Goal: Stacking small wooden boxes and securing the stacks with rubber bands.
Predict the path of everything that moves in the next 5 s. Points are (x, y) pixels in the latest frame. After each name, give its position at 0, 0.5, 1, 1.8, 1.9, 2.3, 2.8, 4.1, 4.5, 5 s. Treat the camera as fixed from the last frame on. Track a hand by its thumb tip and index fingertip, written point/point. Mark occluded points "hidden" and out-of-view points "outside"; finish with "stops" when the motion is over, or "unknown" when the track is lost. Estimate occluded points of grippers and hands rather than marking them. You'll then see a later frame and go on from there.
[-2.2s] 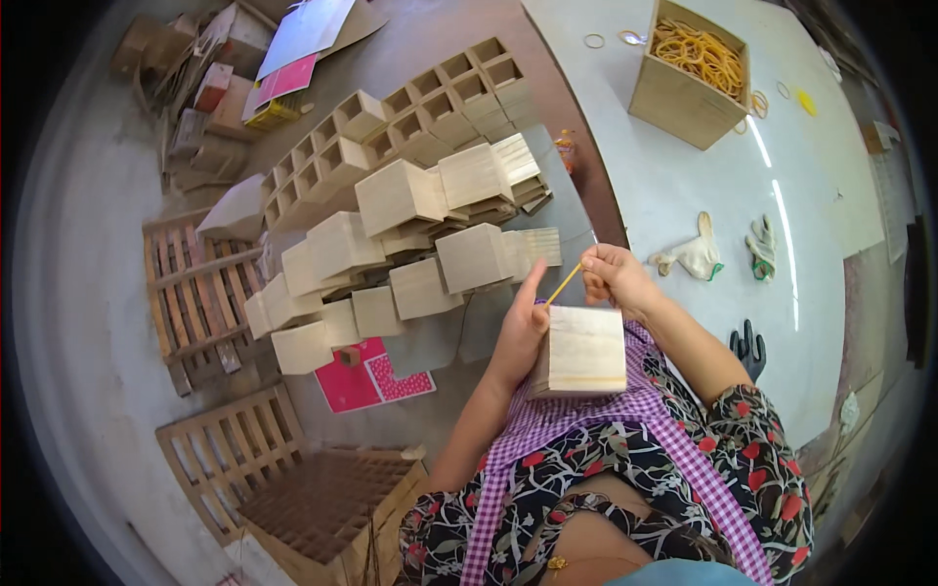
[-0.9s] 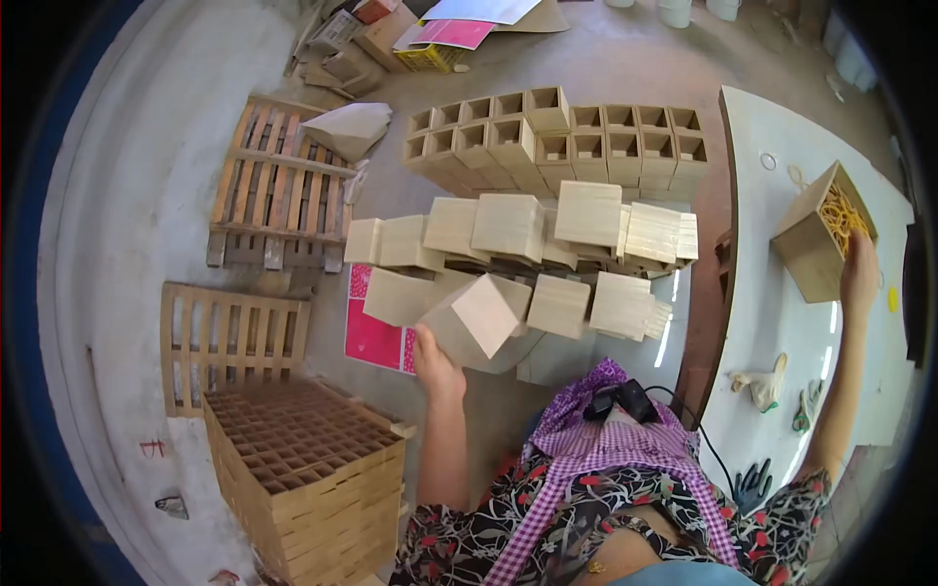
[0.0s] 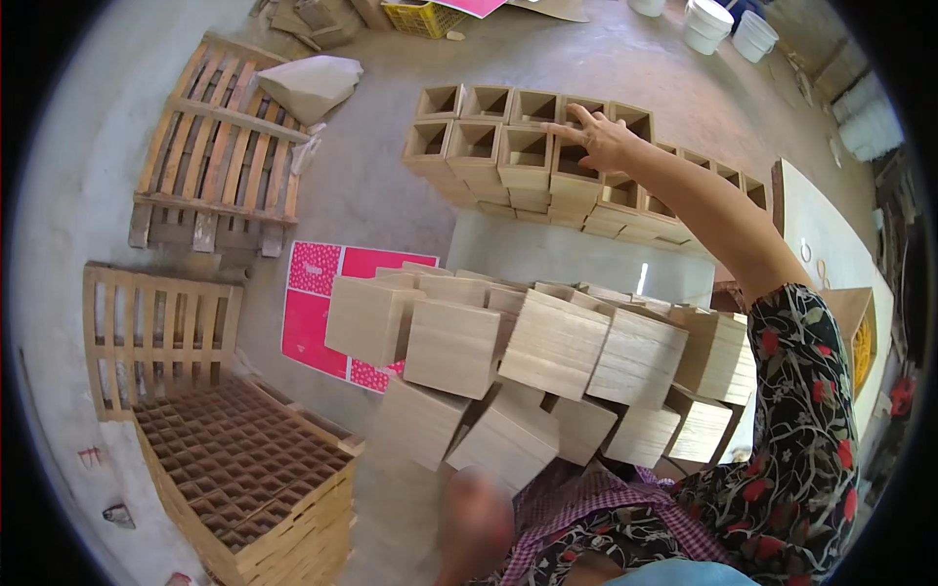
small wooden box: (506, 442) (509, 457) (509, 465) (513, 461) (509, 461) (508, 450) (528, 406) stops
small wooden box: hidden hidden hidden hidden hidden hidden (850, 349) (760, 426) (716, 519) (710, 514)
left hand: (483, 480)/(475, 440) (483, 491)/(482, 456) (486, 498)/(483, 461) (486, 497)/(485, 460) (483, 496)/(484, 458) (478, 484)/(480, 443) (498, 496)/(480, 462) (695, 494)/(703, 478) (747, 512)/(733, 499) (721, 514)/(704, 501)
right hand: (589, 157)/(545, 129) (591, 159)/(542, 145) (605, 150)/(557, 138) (599, 147)/(564, 143) (602, 147)/(566, 144) (679, 127)/(662, 93) (846, 402)/(872, 373) (763, 440)/(770, 431) (747, 498)/(746, 498) (741, 432)/(737, 433)

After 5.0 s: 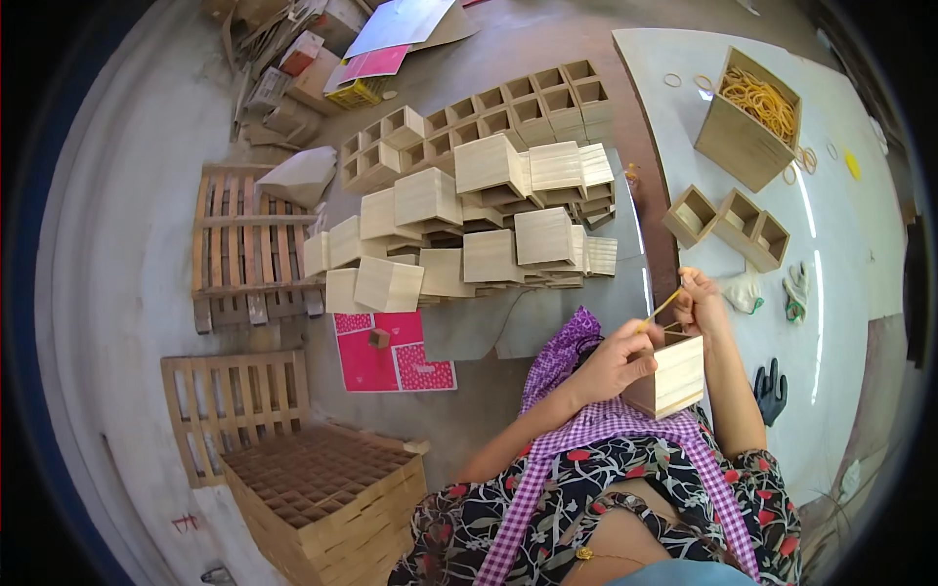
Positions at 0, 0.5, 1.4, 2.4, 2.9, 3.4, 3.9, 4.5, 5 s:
small wooden box: (667, 377) (581, 317) (444, 264) stops
small wooden box: (690, 215) (690, 215) (689, 217) (639, 350) (602, 318) (596, 307) (587, 320) (490, 242) (484, 231)
yellow rubber band: (665, 305) (624, 305) hidden hidden hidden hidden hidden hidden hidden
yellow rubber band: hidden hidden hidden (631, 299) (627, 307) (623, 317) (617, 330) hidden hidden
left hand: (660, 363)/(649, 360) (563, 292)/(566, 283) (420, 288)/(427, 276) (621, 310)/(623, 303) (589, 280)/(586, 292) (582, 273)/(573, 286) (575, 286)/(572, 297) (457, 273)/(456, 256) (464, 297)/(466, 291)
right hand: (687, 271)/(684, 275) (610, 356)/(608, 323) (695, 232)/(696, 224) (644, 282)/(637, 290) (630, 350)/(638, 319) (639, 339)/(643, 310) (641, 341)/(647, 328) (770, 92)/(755, 70) (735, 236)/(745, 230)

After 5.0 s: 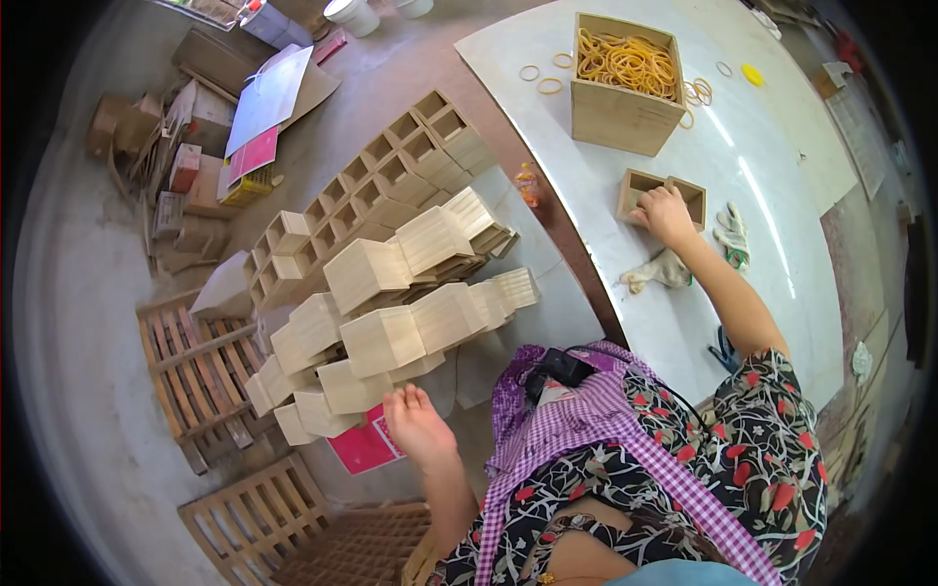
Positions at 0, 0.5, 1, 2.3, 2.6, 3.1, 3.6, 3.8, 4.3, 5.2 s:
small wooden box: (639, 196) (579, 301) (582, 362) (459, 338) (448, 311) (435, 346) hidden hidden hidden hidden
yellow rubber band: hidden hidden (565, 305) (574, 498) hidden hidden hidden hidden hidden hidden
small bunch of yellow rubber bands: (698, 94) (698, 94) (698, 94) (698, 94) (698, 94) (698, 94) hidden hidden hidden (720, 44)
few yellow rubber bands: (550, 85) (550, 85) (550, 85) (550, 85) (550, 85) (550, 85) (550, 85) (550, 85) (582, 62) (626, 2)
left hand: (390, 397)/(391, 389) (535, 347)/(512, 311) (524, 344)/(548, 311) (431, 344)/(446, 328) (441, 343)/(439, 324) (418, 389)/(431, 368) (489, 259)/(471, 259) (540, 107)/(538, 83) (580, 86)/(586, 67) (624, 12)/(622, 8)
right hand: (636, 215)/(645, 204) (614, 293)/(599, 284) (583, 281)/(578, 290) (566, 455)/(559, 465) (657, 146)/(652, 106) (738, 56)/(745, 44) (704, 114)/(705, 83) (703, 108)/(705, 92) (715, 135)/(718, 129) (726, 24)/(716, 14)

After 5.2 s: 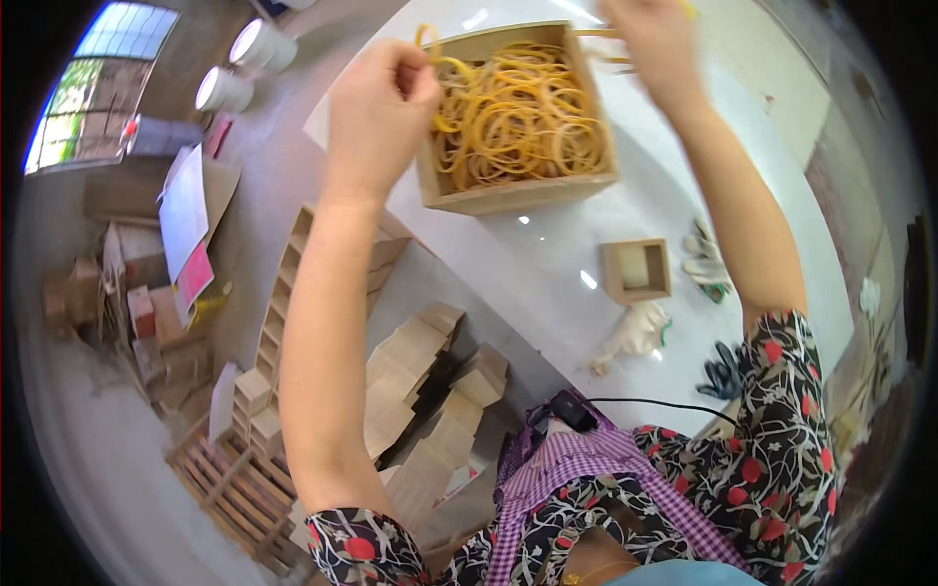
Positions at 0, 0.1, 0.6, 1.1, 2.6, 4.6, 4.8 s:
small wooden box: (636, 271) (636, 271) (629, 262) (576, 472) (539, 449) (565, 314) (565, 314)
white glove with green cuff: (635, 331) (635, 331) (635, 331) (635, 331) (635, 331) (717, 410) (697, 463)
small bunch of yellow rubber bands: (604, 44) (501, 45) hidden hidden hidden hidden hidden
left hand: (426, 76)/(421, 71) (485, 90)/(481, 82) (566, 250)/(561, 217) (600, 447)/(595, 404) (502, 407)/(507, 420) (648, 463)/(652, 453) (674, 495)/(678, 482)
right hand: (606, 0)/outside (528, 55)/(524, 42) (634, 293)/(635, 284) (641, 352)/(632, 358) (557, 471)/(558, 453) (749, 412)/(736, 420) (719, 463)/(710, 463)

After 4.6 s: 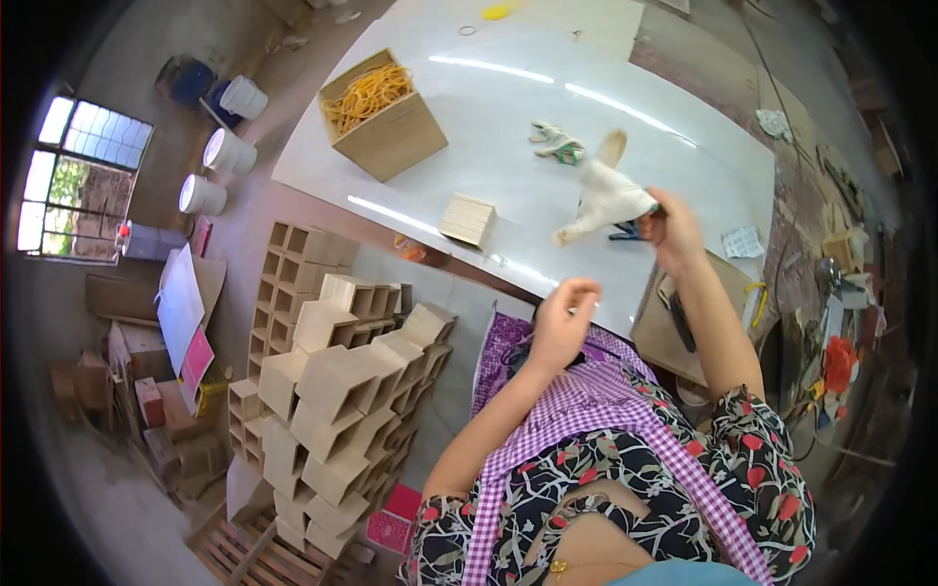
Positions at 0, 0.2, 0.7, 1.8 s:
white glove with green cuff: (607, 196) (644, 273) (681, 266) (687, 233)
left hand: (588, 297)/(588, 287) (642, 322)/(639, 307) (664, 287)/(668, 297) (673, 310)/(667, 308)
right hand: (652, 191)/(645, 206) (666, 260)/(661, 271) (679, 308)/(686, 296) (693, 235)/(682, 216)

